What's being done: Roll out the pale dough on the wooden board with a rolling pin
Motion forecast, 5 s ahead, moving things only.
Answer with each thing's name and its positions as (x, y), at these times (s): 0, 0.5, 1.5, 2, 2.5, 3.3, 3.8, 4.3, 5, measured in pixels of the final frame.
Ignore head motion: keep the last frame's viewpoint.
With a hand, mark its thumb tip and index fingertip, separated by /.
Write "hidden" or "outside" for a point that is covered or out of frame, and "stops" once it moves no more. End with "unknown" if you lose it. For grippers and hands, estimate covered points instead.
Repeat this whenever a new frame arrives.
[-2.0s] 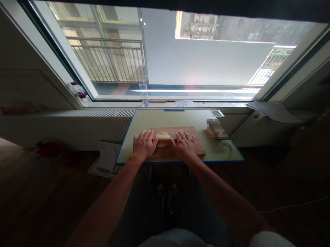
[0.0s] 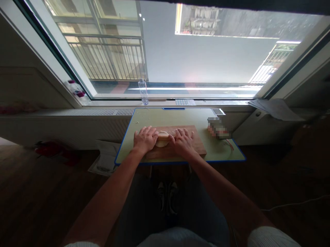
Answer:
left hand: (157, 133)/(157, 129) (157, 134)/(156, 130) (158, 124)/(157, 121) (157, 128)/(157, 128) (156, 133)/(156, 130) (158, 125)/(157, 122) (158, 126)/(157, 123) (158, 130)/(157, 129) (157, 138)/(156, 137)
right hand: (170, 136)/(175, 130) (171, 135)/(175, 130) (172, 126)/(174, 124) (172, 129)/(174, 130) (171, 134)/(175, 130) (172, 126)/(173, 125) (172, 126)/(173, 125) (173, 130)/(174, 131) (175, 134)/(175, 132)

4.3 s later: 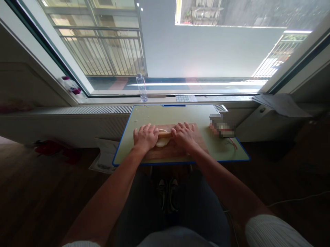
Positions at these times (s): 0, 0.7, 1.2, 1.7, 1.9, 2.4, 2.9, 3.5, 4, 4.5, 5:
left hand: (157, 129)/(156, 127) (156, 137)/(155, 136) (153, 131)/(152, 125) (152, 126)/(152, 122) (151, 124)/(151, 121) (152, 123)/(151, 121) (154, 127)/(153, 124) (155, 134)/(155, 130) (156, 137)/(155, 131) (155, 131)/(155, 126) (155, 124)/(154, 121)
right hand: (173, 129)/(174, 129) (175, 133)/(175, 131) (172, 127)/(172, 124) (169, 122)/(170, 120) (168, 121)/(169, 119) (168, 121)/(169, 120) (171, 126)/(172, 123) (174, 133)/(174, 132) (175, 135)/(178, 130) (174, 130)/(175, 131) (172, 125)/(173, 122)

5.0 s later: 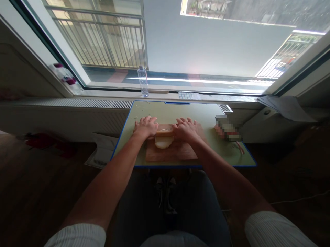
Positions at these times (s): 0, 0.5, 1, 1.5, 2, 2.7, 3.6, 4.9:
wooden rolling pin: (165, 134) (164, 133) (165, 137) (165, 140) (165, 141) (164, 135) (164, 134) (164, 139)
left hand: (157, 123)/(156, 119) (156, 121)/(155, 119) (156, 126)/(157, 123) (155, 132)/(157, 128) (155, 133)/(157, 129) (156, 124)/(156, 119) (154, 121)/(154, 119) (154, 131)/(155, 128)
right hand: (175, 125)/(176, 121) (175, 124)/(175, 120) (177, 129)/(177, 129) (176, 136)/(178, 131) (176, 137)/(179, 131) (175, 126)/(176, 123) (175, 125)/(176, 122) (174, 135)/(177, 131)

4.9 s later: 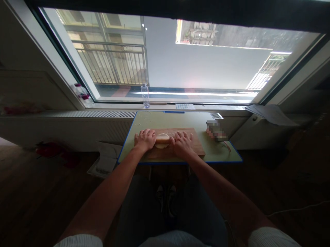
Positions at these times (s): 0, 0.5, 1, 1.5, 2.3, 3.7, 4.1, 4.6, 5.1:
left hand: (154, 135)/(155, 133) (155, 130)/(155, 126) (155, 125)/(154, 123) (154, 127)/(154, 125) (153, 135)/(154, 133) (153, 124)/(153, 122) (154, 124)/(153, 123) (153, 127)/(154, 125) (153, 132)/(154, 130)
right hand: (171, 137)/(174, 134) (172, 131)/(173, 130) (172, 128)/(173, 124) (172, 130)/(173, 128) (171, 138)/(174, 134) (170, 127)/(172, 123) (170, 127)/(172, 124) (171, 130)/(172, 128) (170, 135)/(173, 132)

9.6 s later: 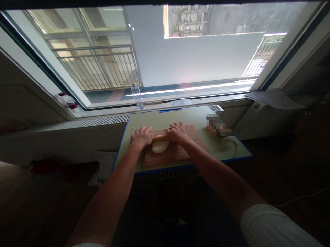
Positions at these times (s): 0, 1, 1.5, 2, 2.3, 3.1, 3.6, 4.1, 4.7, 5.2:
wooden rolling pin: (160, 139) (163, 145) (162, 143) (162, 139) (164, 143) (164, 149) (161, 147) (161, 149) (161, 150) (161, 146)
left hand: (151, 132)/(151, 128) (153, 143)/(152, 137) (151, 137)/(150, 133) (153, 131)/(152, 127) (152, 134)/(152, 132) (148, 145)/(149, 138) (151, 134)/(149, 128) (151, 137)/(149, 132) (149, 139)/(149, 134) (149, 134)/(147, 130)
right hand: (168, 130)/(169, 130) (172, 141)/(174, 134) (173, 144)/(175, 136) (171, 135)/(174, 133) (170, 147)/(175, 137) (171, 154)/(175, 144) (169, 136)/(173, 131) (171, 140)/(176, 133) (172, 142)/(174, 134) unknown

